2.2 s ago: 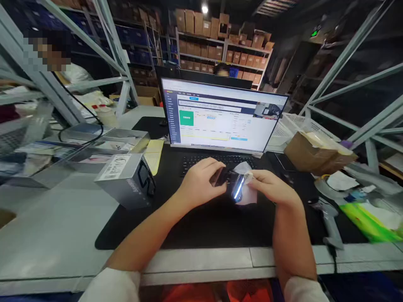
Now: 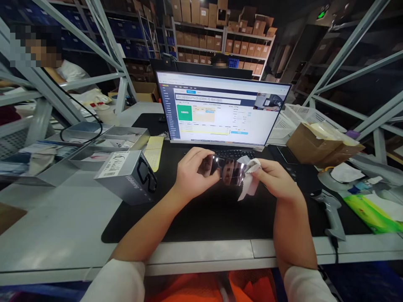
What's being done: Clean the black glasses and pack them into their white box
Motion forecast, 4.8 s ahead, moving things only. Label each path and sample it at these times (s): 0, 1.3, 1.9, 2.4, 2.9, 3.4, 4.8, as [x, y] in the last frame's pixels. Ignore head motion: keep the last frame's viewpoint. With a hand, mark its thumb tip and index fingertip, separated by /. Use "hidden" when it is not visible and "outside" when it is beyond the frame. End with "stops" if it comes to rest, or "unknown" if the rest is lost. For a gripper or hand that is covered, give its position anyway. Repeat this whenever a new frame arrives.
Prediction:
black sunglasses: [224, 170] [213, 158] [226, 164] [226, 165] [224, 164] [223, 162] [225, 173]
white cleaning cloth: [249, 179] hidden [228, 162] [236, 158] [233, 159] [231, 165] hidden
left hand: [213, 165]/[216, 156] [204, 158]/[203, 149] [218, 165]/[215, 159] [218, 165]/[216, 161] [214, 163]/[216, 159] [214, 162]/[217, 157] [223, 167]/[230, 167]

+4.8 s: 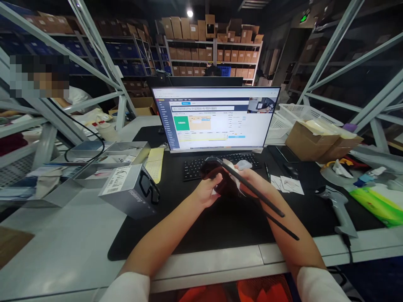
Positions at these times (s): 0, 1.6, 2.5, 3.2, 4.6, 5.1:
black sunglasses: [225, 179] [219, 174] [222, 177] [212, 185] [215, 173] [228, 188]
white cleaning cloth: hidden [233, 193] hidden [230, 176] [246, 172] [236, 181]
left hand: [222, 173]/[230, 172] [222, 176]/[222, 163] [231, 183]/[229, 173] [221, 180]/[212, 168] [212, 175]/[213, 158] [235, 194]/[237, 177]

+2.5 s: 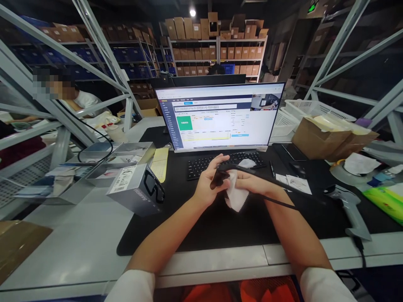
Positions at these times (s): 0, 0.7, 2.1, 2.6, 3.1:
black sunglasses: [224, 176] [213, 184] [216, 172] [230, 187] [228, 183]
white cleaning cloth: hidden [231, 175] [248, 171] [238, 180] [239, 180]
left hand: [233, 183]/[230, 172] [221, 179]/[213, 167] [213, 174]/[214, 157] [236, 194]/[239, 176] [236, 190]/[239, 176]

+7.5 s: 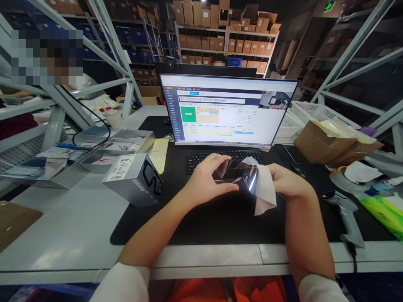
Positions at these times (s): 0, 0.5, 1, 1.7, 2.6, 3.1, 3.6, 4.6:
black sunglasses: [236, 174] [238, 174] [240, 171] [236, 173] [235, 174] [234, 172] [233, 177] [206, 143]
white cleaning cloth: [264, 188] [267, 186] [268, 182] [255, 186] [256, 188] [260, 186] [245, 186] [337, 159]
left hand: [241, 189]/[233, 160] [238, 188]/[232, 159] [238, 181]/[230, 158] [236, 189]/[232, 161] [237, 192]/[233, 163] [233, 187]/[229, 160] [225, 175]/[234, 169] [208, 147]/[201, 137]
right hand: [255, 193]/[252, 189] [261, 190]/[257, 190] [263, 183]/[257, 185] [254, 186]/[248, 187] [254, 189]/[255, 193] [257, 188]/[257, 193] [241, 186]/[237, 189] [337, 153]/[329, 154]

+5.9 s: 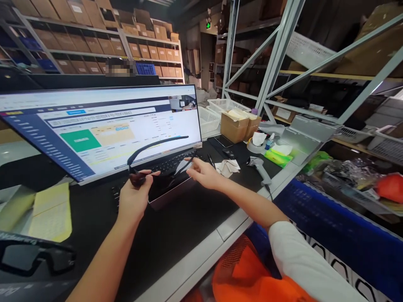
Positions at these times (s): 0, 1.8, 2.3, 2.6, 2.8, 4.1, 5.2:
black sunglasses: [150, 170] [132, 174] [121, 172] [124, 178] [111, 176] [161, 187] [148, 186]
translucent white pouch: [183, 166] [184, 167] [217, 145] [215, 160] [214, 167] [171, 209] [164, 217]
left hand: [151, 173]/[149, 172] [135, 174]/[133, 173] [126, 174]/[126, 172] [127, 178]/[127, 175] [116, 179]/[119, 175] [154, 196]/[146, 197] [146, 192]/[141, 190]
right hand: [186, 170]/[183, 161] [188, 162]/[192, 165] [212, 159]/[220, 163] unknown

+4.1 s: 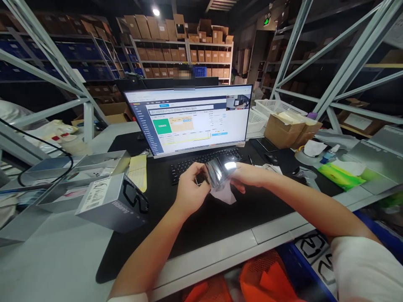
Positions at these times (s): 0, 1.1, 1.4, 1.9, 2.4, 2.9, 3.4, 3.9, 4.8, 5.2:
black sunglasses: [217, 171] [212, 167] [186, 162] [212, 167] [218, 173] [227, 180] [231, 177] [238, 170] hidden hidden
translucent white pouch: [224, 192] [221, 195] [221, 191] [225, 188] [220, 179] [224, 195] [237, 187] [237, 189] [231, 185] [230, 201]
left hand: [214, 177]/[207, 176] [212, 172]/[205, 170] [191, 162]/[190, 165] [214, 173]/[209, 170] [220, 176]/[212, 172] [228, 183]/[222, 176] [232, 186]/[226, 175] [227, 183]/[233, 174] [217, 176]/[218, 179] [234, 181]/[238, 182]
right hand: [224, 177]/[233, 184] [217, 178]/[231, 185] [216, 175]/[231, 182] [218, 173]/[232, 181] [224, 171]/[235, 184] [240, 170]/[246, 184] [237, 171]/[242, 177] [238, 168]/[243, 174] [246, 165]/[245, 173] [229, 198]/[228, 193]

